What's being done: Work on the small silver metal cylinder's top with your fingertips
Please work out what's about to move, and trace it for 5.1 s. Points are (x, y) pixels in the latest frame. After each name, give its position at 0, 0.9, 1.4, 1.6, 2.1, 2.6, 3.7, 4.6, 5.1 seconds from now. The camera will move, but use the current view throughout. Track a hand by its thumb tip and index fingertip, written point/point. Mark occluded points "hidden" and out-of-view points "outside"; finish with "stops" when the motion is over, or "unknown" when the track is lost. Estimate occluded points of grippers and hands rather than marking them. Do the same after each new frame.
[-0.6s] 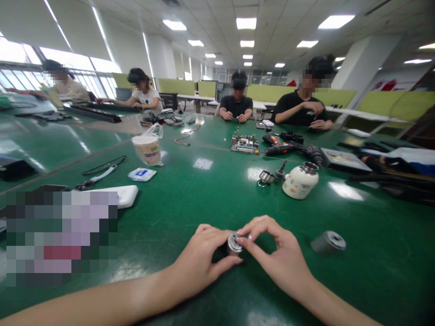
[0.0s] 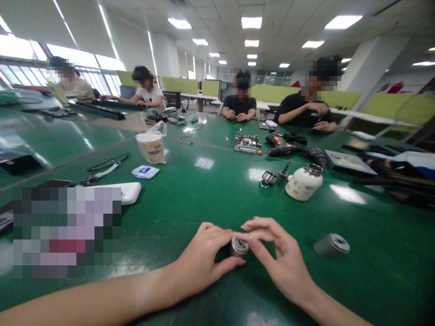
right hand: (256, 235)/(257, 233) (255, 217)/(254, 214) (240, 240)/(234, 236) (242, 239)/(242, 244) (240, 242)/(234, 240) (250, 224)/(248, 217) (251, 233)/(246, 233) (251, 221)/(246, 219) (240, 241)/(235, 242)

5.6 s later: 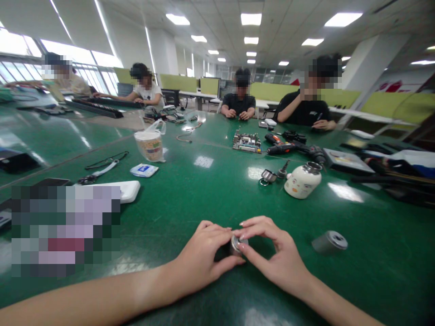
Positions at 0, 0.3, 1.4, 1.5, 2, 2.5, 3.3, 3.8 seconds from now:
right hand: (241, 242)/(242, 239) (253, 219)/(259, 222) (244, 239)/(248, 235) (244, 238)/(248, 241) (257, 216)/(263, 226) (247, 234)/(257, 237) (254, 215)/(259, 216) (242, 240)/(247, 243)

